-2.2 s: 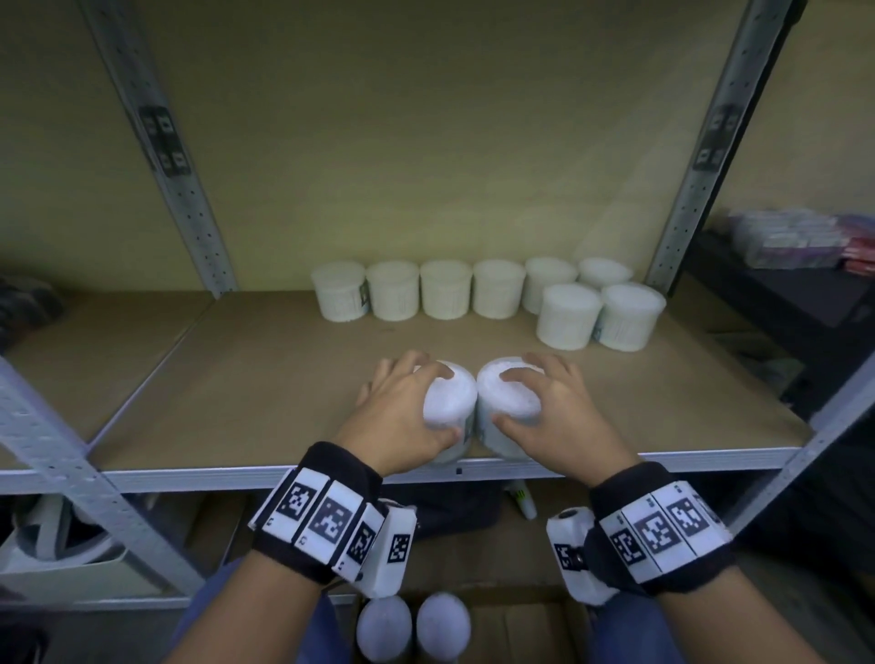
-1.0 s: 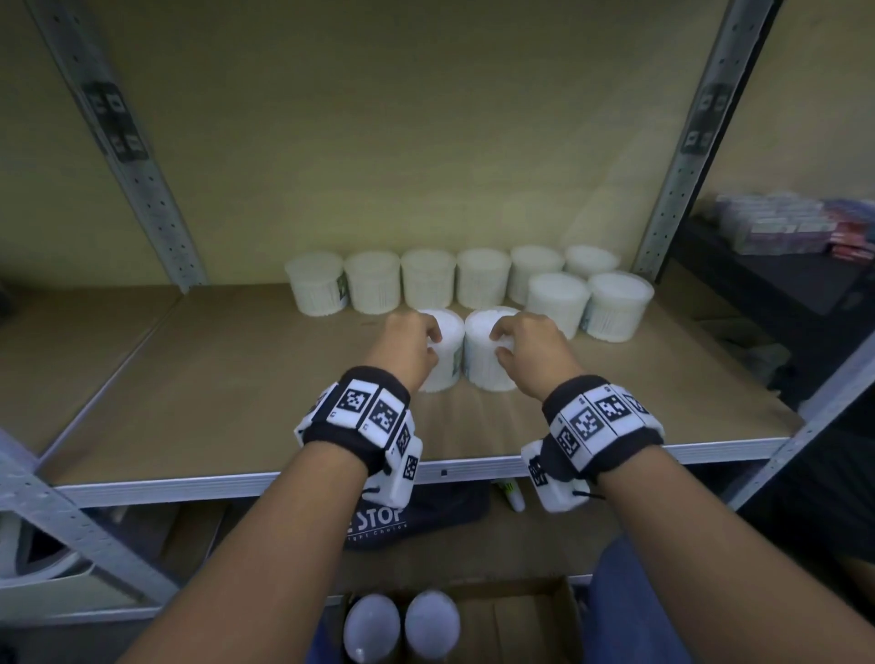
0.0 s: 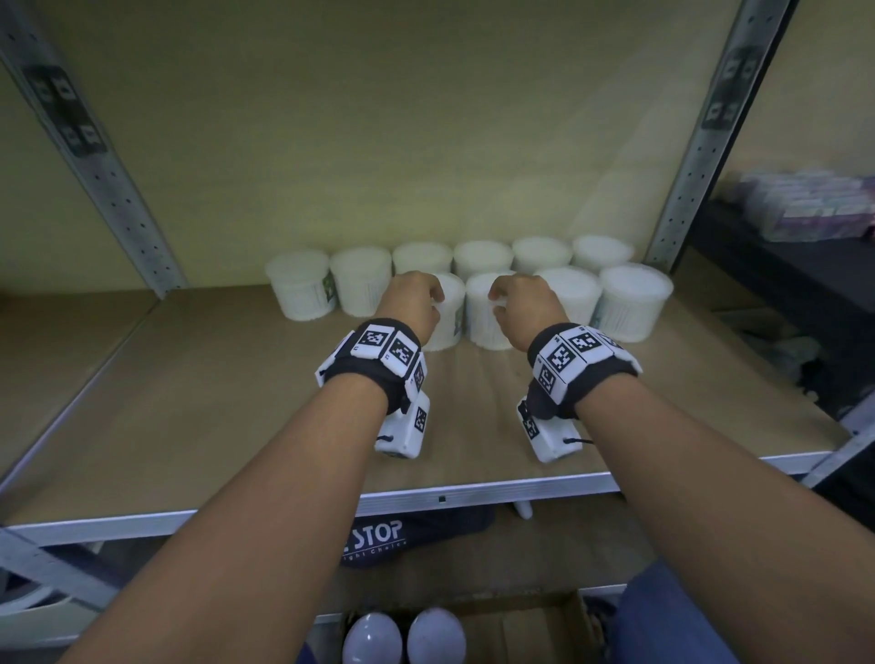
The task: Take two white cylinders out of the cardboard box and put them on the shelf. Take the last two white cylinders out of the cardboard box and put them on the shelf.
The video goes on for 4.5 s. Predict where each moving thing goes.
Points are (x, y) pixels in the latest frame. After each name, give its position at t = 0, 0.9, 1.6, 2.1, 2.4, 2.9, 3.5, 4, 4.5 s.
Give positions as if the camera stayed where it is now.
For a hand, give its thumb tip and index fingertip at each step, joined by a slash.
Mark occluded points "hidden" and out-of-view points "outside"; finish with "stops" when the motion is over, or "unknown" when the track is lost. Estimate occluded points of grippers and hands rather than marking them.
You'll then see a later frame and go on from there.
white cylindrical tub: (372, 641) (372, 641) (372, 641) (378, 644) (379, 643) (379, 652) (380, 600) (328, 589) (301, 460)
white cylindrical tub: (436, 638) (436, 638) (436, 638) (424, 642) (425, 644) (433, 649) (428, 597) (417, 564) (388, 440)
left hand: (427, 303)/(437, 293) (419, 453)/(420, 427) (380, 650)/(373, 626) outside/(387, 643) outside/(389, 654) outside/(377, 615) (396, 659)/(387, 571) (351, 622)/(351, 502) (329, 471)/(312, 391)
right hand: (509, 302)/(494, 291) (479, 450)/(468, 422) (420, 640)/(431, 614) outside/(409, 623) outside/(412, 624) outside/(419, 635) (422, 656)/(412, 566) (401, 631)/(380, 514) (364, 476)/(370, 394)

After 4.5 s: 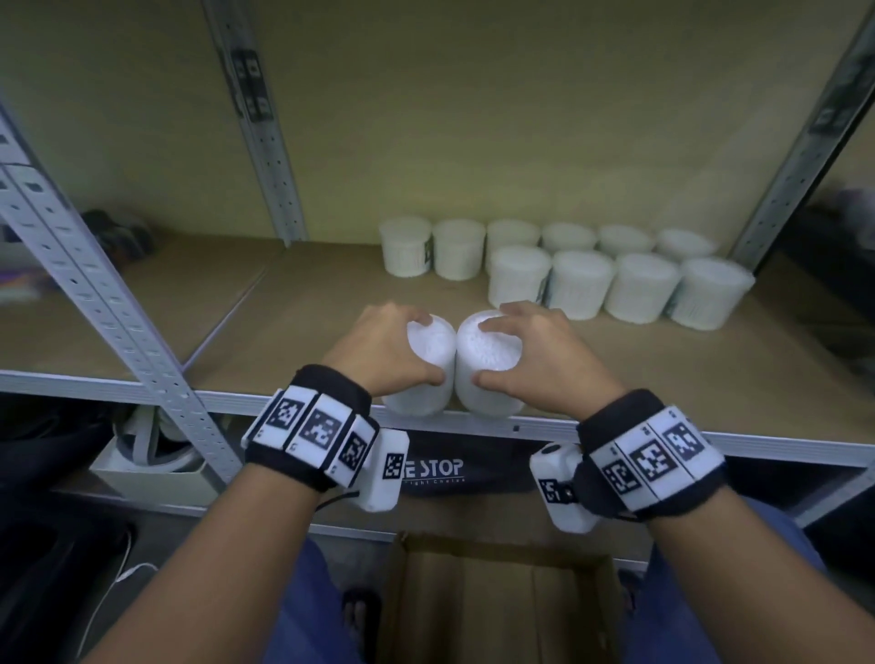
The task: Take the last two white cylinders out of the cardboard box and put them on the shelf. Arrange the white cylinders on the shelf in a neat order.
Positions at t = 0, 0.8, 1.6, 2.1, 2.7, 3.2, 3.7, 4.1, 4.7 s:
white cylindrical tub: (422, 364) (421, 361) (412, 316) (408, 283) (409, 273) stops
white cylindrical tub: (488, 363) (483, 360) (463, 317) (453, 286) (453, 278) stops
left hand: (444, 375)/(431, 317) (425, 353)/(425, 336) (396, 308)/(411, 305) (392, 274)/(406, 274) (393, 263)/(408, 265) (431, 253)/(425, 237) (596, 241)/(585, 221) (677, 262)/(652, 241) (675, 270)/(652, 253)
right hand: (473, 380)/(478, 325) (491, 362)/(483, 346) (478, 307)/(466, 303) (465, 275)/(453, 273) (464, 266)/(454, 262) (478, 247)/(475, 236) (668, 241)/(665, 236) (711, 264)/(728, 263) (722, 277)/(713, 264)

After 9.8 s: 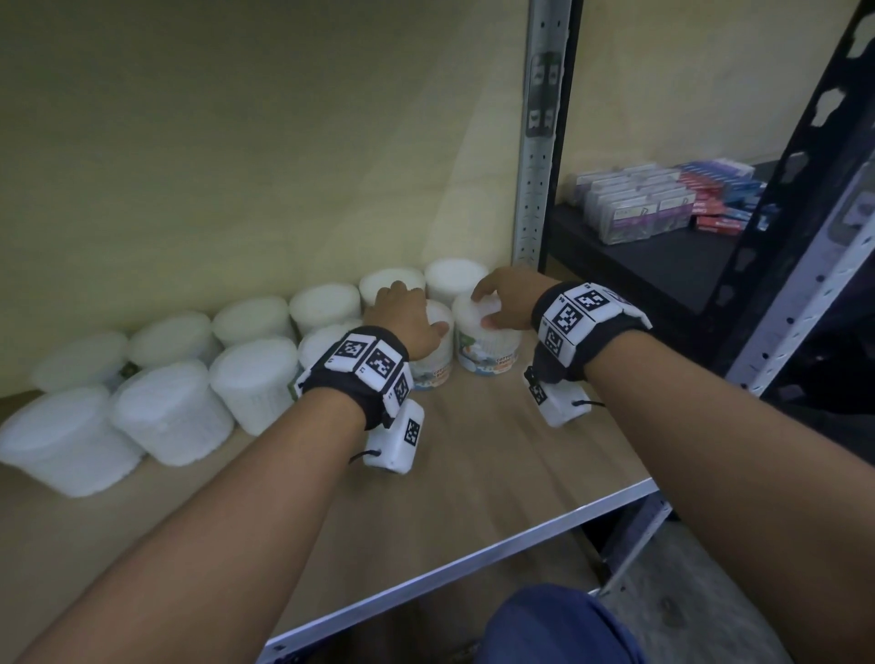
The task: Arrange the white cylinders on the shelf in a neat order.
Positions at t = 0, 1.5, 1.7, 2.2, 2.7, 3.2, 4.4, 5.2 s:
white cylindrical tub: (320, 348) (320, 348) (320, 348) (320, 348) (320, 348) (320, 348) (332, 375) (332, 374)
white cylindrical tub: (428, 348) (465, 414) (478, 432) (494, 460) (492, 459) (468, 475) stops
white cylindrical tub: (487, 334) (540, 398) (557, 418) (581, 446) (579, 449) (541, 413) stops
left hand: (444, 322)/(418, 301) (482, 394)/(475, 355) (498, 415)/(488, 372) (517, 442)/(508, 397) (518, 443)/(501, 397) (378, 398)/(371, 357) (275, 370)/(262, 345) (277, 371)/(263, 347)
right hand: (481, 319)/(477, 296) (535, 380)/(522, 346) (550, 398)/(536, 362) (569, 421)/(552, 381) (572, 422)/(550, 381) (441, 364)/(432, 338) (306, 353)/(340, 327) (303, 355)/(341, 325)

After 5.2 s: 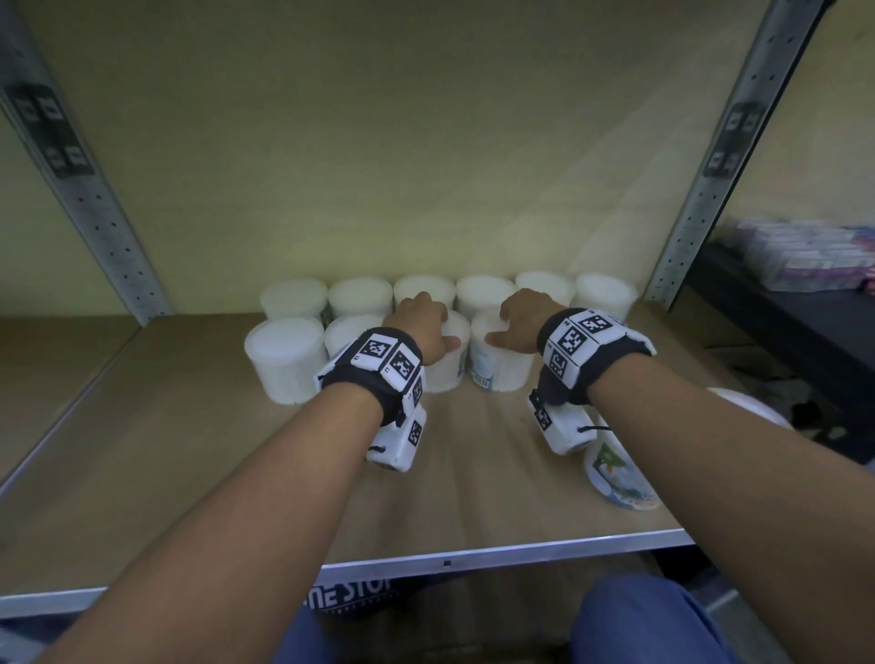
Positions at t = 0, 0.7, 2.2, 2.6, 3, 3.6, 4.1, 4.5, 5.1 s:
left hand: (457, 339)/(440, 317) (458, 339)/(441, 317) (458, 339)/(442, 316) (442, 343)/(447, 314) (443, 326)/(440, 304) (455, 339)/(442, 310) (460, 324)/(435, 299) (455, 336)/(440, 309) (455, 348)/(444, 319)
right hand: (482, 330)/(508, 312) (494, 326)/(512, 312) (499, 336)/(503, 313) (500, 335)/(505, 317) (499, 333)/(504, 315) (498, 334)/(503, 314) (497, 335)/(503, 314) (497, 334)/(503, 314) (502, 349)/(506, 324)

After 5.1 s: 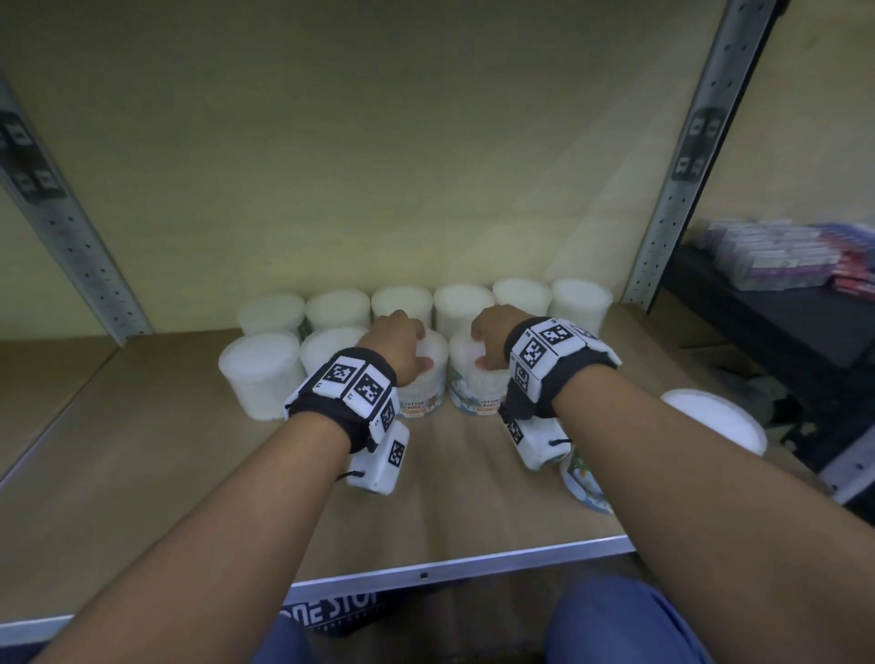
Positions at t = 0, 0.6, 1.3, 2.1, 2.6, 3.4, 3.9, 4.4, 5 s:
white cylindrical tub: (420, 375) (422, 452) (443, 479) (432, 477) stops
white cylindrical tub: (477, 372) (496, 443) (523, 465) (518, 498) stops
white cylindrical tub: (325, 349) (325, 349) (325, 349) (325, 349) (334, 372) (346, 370) (343, 371) (346, 371) (335, 376)
left hand: (430, 358)/(420, 329) (438, 435)/(425, 396) (464, 462)/(445, 415) (292, 389)/(285, 362) (263, 351)/(246, 328) (274, 357)/(254, 343) (272, 356)/(255, 341) stops
right hand: (477, 358)/(481, 332) (495, 431)/(491, 388) (524, 460)/(516, 409) (395, 362)/(389, 346) (313, 340)/(340, 325) (316, 364)/(344, 332) (324, 338)/(347, 322) (346, 352)/(358, 334) (313, 359)/(341, 347)

